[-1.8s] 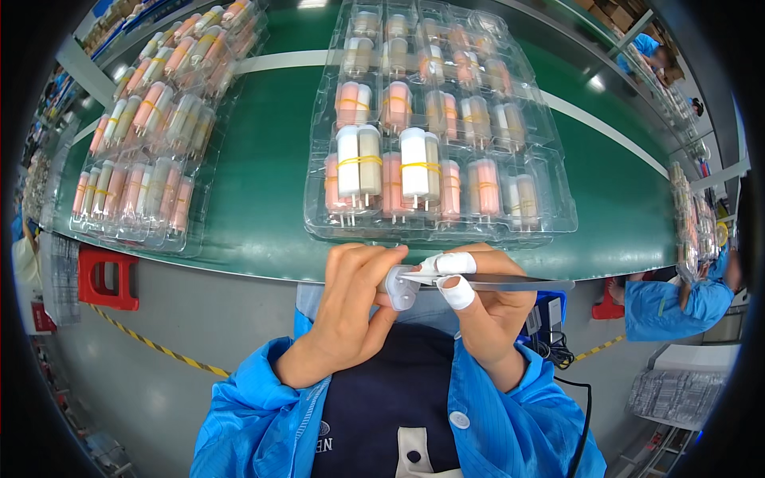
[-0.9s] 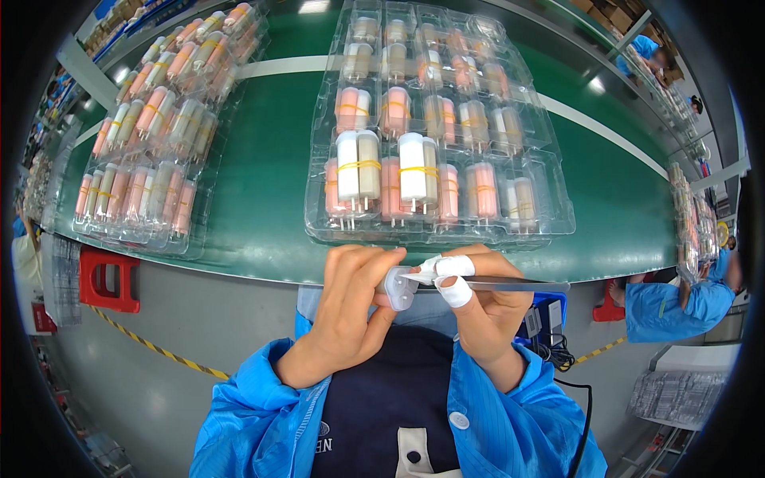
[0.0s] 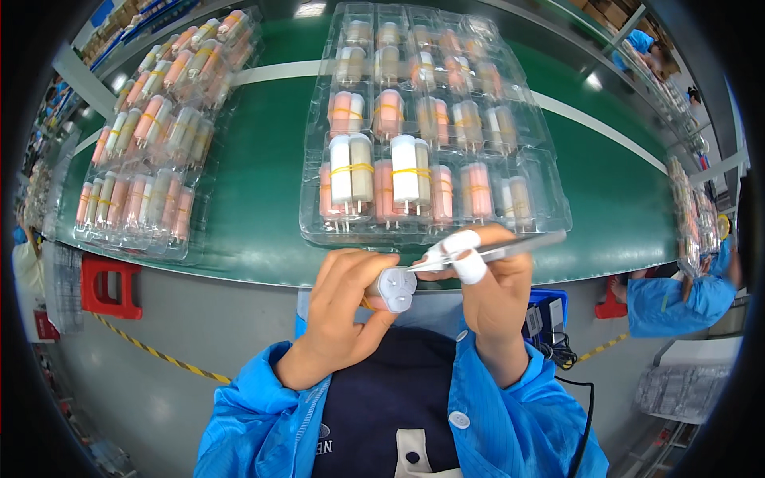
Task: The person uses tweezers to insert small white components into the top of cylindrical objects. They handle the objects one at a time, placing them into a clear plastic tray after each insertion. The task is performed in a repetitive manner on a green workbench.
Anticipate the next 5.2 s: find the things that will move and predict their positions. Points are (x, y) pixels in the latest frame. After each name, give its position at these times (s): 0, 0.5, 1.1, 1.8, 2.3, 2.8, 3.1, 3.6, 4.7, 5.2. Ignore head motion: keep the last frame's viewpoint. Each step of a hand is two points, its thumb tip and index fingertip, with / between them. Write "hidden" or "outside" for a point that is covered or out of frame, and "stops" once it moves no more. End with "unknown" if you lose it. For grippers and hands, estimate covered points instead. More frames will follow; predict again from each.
metal tweezers: (488, 252) (493, 287) (487, 286) (489, 267) (477, 290) (485, 295) (480, 291) (478, 294) (590, 271) (615, 253)
rubber-banded bundle of cylinders: (387, 290) (385, 295) (387, 297) (394, 299) (376, 296) (383, 298) (383, 295) (383, 295) (390, 299) (429, 303)
left hand: (393, 300)/(395, 259) (408, 315)/(389, 265) (403, 313)/(398, 264) (397, 308)/(404, 272) (404, 304)/(380, 259) (398, 302)/(391, 258) (398, 298)/(391, 259) (396, 297)/(391, 262) (413, 323)/(402, 263) (462, 325)/(447, 227)
right hand: (454, 264)/(447, 250) (443, 292)/(447, 272) (437, 289)/(441, 269) (435, 283)/(429, 271) (439, 301)/(438, 276) (433, 300)/(438, 276) (429, 296)/(433, 273) (428, 296)/(432, 277) (586, 266)/(578, 247) (616, 246)/(611, 230)

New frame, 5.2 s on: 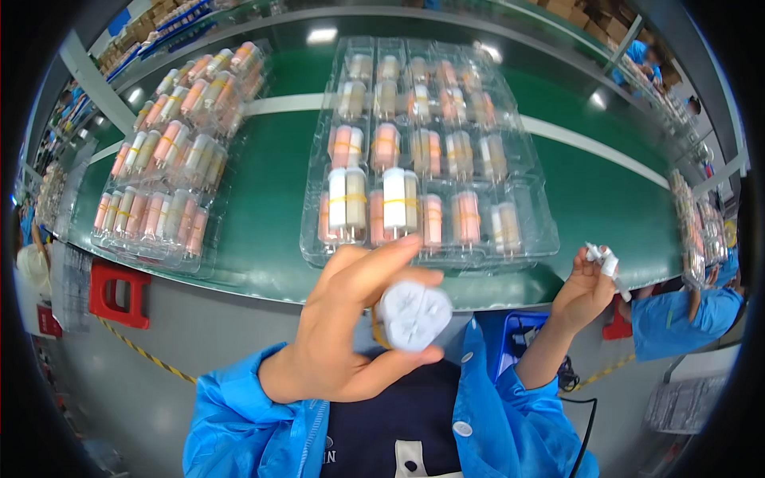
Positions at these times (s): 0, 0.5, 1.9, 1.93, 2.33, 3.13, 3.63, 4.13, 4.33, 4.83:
metal tweezers: (610, 272) (602, 268) (601, 261) (602, 263) (612, 278) (475, 310) (471, 306) (472, 295) (471, 287) (468, 298)
rubber-banded bundle of cylinders: (410, 315) (462, 210) (445, 199) stops
rubber-banded bundle of cylinders: (171, 143) (171, 143) (177, 132) (176, 132) (220, 200) (384, 313) (383, 312) (384, 314) (391, 319) (384, 318)
left hand: (440, 337)/(425, 248) (473, 237)/(471, 172) (181, 138)/(175, 117) (181, 137)/(175, 117) (233, 228)/(212, 164) (395, 335)/(401, 273) (393, 333)/(398, 276) (391, 335)/(399, 278) (392, 335)/(407, 285) (391, 339)/(396, 282)
right hand: (611, 266)/(605, 250) (600, 256)/(595, 246) (598, 252)/(593, 241) (599, 253)/(593, 242) (609, 275)/(612, 257) (426, 321)/(429, 296) (426, 315)/(428, 295) (426, 309)/(421, 297) (422, 309)/(418, 300) (431, 307)/(434, 286)

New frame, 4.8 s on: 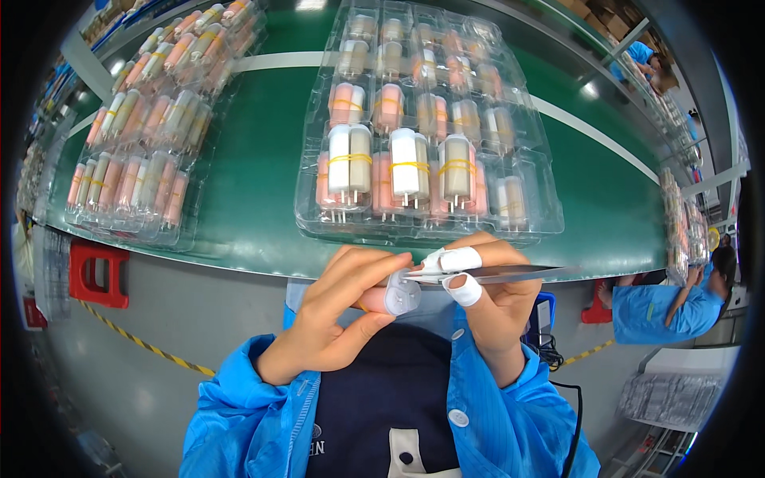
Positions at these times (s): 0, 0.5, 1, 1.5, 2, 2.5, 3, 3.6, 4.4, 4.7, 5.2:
metal tweezers: (484, 275) (485, 275) (484, 256) (512, 256) (492, 289) (487, 285) (487, 286) (483, 280) (482, 279) (484, 277) (488, 268)
left hand: (395, 318)/(402, 255) (394, 319)/(399, 254) (394, 308)/(403, 251) (391, 312)/(387, 236) (392, 309)/(392, 260) (390, 302)/(387, 264) (390, 295)/(384, 262) (387, 289)/(384, 259) (385, 285)/(386, 254) (379, 284)/(387, 255) (376, 290)/(396, 260)
right hand: (444, 284)/(448, 261) (441, 285)/(445, 263) (433, 270)/(426, 260) (467, 265)/(462, 251) (442, 293)/(446, 269) (434, 289)/(439, 265) (431, 287)/(435, 264) (431, 283)/(439, 261) (432, 280)/(437, 261) (433, 280)/(439, 259) (433, 273)/(431, 261)

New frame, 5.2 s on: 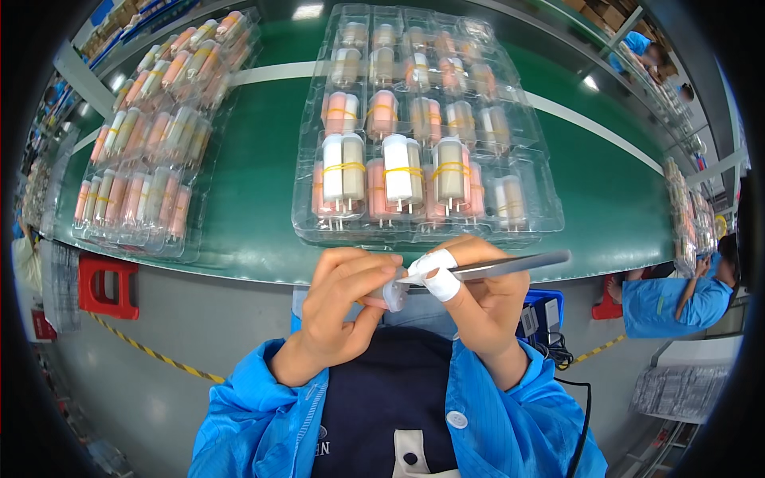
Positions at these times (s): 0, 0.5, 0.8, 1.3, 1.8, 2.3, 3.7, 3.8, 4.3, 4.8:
metal tweezers: (484, 270) (493, 271) (491, 287) (485, 289) (484, 244) (493, 285) (489, 296) (489, 294) (472, 249) (490, 280)
rubber-banded bundle of cylinders: (382, 290) (385, 288) (383, 289) (384, 288) (384, 285) (385, 292) (384, 299) (385, 297) (394, 304) (382, 289)
left hand: (377, 295)/(393, 265) (397, 304)/(390, 258) (396, 304)/(386, 259) (389, 295)/(383, 260) (386, 296)/(390, 261) (407, 313)/(387, 267) (399, 306)/(388, 275) (399, 306)/(387, 275) (391, 304)/(402, 288) (403, 311)/(392, 257)
right hand: (429, 277)/(426, 265) (453, 279)/(449, 260) (436, 288)/(442, 267) (427, 289)/(434, 267) (432, 264)/(429, 252) (440, 291)/(447, 267) (435, 292)/(439, 277) (435, 292)/(439, 276) (431, 278)/(426, 266) (440, 299)/(440, 272)

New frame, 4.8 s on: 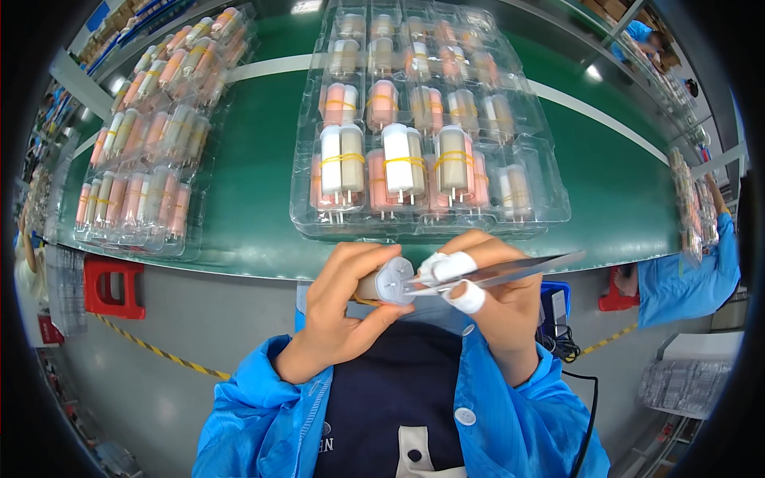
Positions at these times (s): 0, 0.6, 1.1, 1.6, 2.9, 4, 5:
metal tweezers: (495, 272) (491, 281) (490, 282) (488, 280) (498, 271) (494, 290) (490, 276)
left hand: (407, 305)/(394, 250) (398, 303)/(393, 257) (391, 299)/(389, 266) (392, 297)/(383, 268) (403, 309)/(387, 249) unknown
right hand: (444, 293)/(443, 265) (441, 287)/(444, 263) (436, 284)/(441, 262) (438, 282)/(442, 266) (452, 280)/(454, 258) (444, 299)/(449, 270) (446, 283)/(448, 258)

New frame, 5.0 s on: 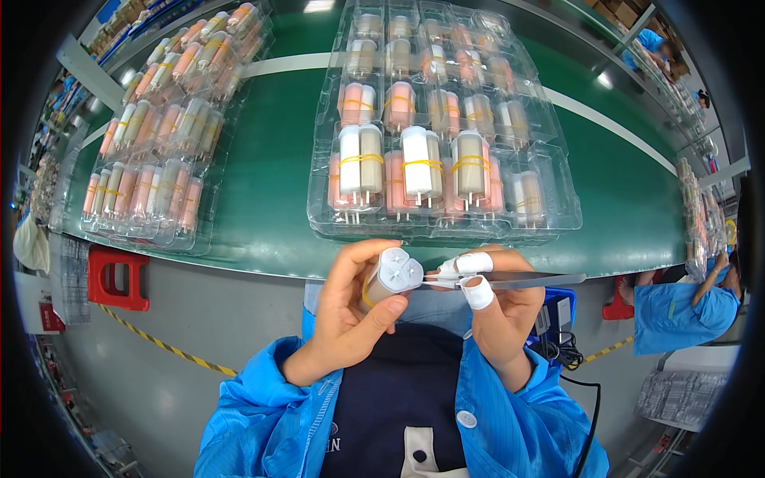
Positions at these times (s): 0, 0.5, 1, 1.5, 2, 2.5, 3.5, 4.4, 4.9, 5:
metal tweezers: (503, 281) (498, 274) (502, 269) (510, 284) (503, 282) (506, 285) (511, 288) (515, 262) (545, 257) (548, 260)
rubber-banded bundle of cylinders: (390, 278) (380, 283) (392, 282) (406, 288) (404, 288) (405, 290) (405, 291) (409, 294) (401, 288) (400, 287)
left hand: (404, 298)/(392, 242) (412, 304)/(384, 244) (408, 306)/(395, 247) (418, 310)/(415, 257) (414, 307)/(412, 255) (415, 308)/(414, 258) (415, 308)/(416, 258) (405, 300)/(424, 266) (407, 316)/(413, 254) (402, 315)/(415, 252)
right hand: (460, 287)/(463, 262) (458, 279)/(459, 255) (460, 274)/(463, 250) (458, 288)/(465, 263) (451, 284)/(456, 261) (456, 285)/(460, 266) (461, 286)/(465, 266) (456, 279)/(452, 264) (512, 261)/(512, 243) (516, 264)/(516, 245)

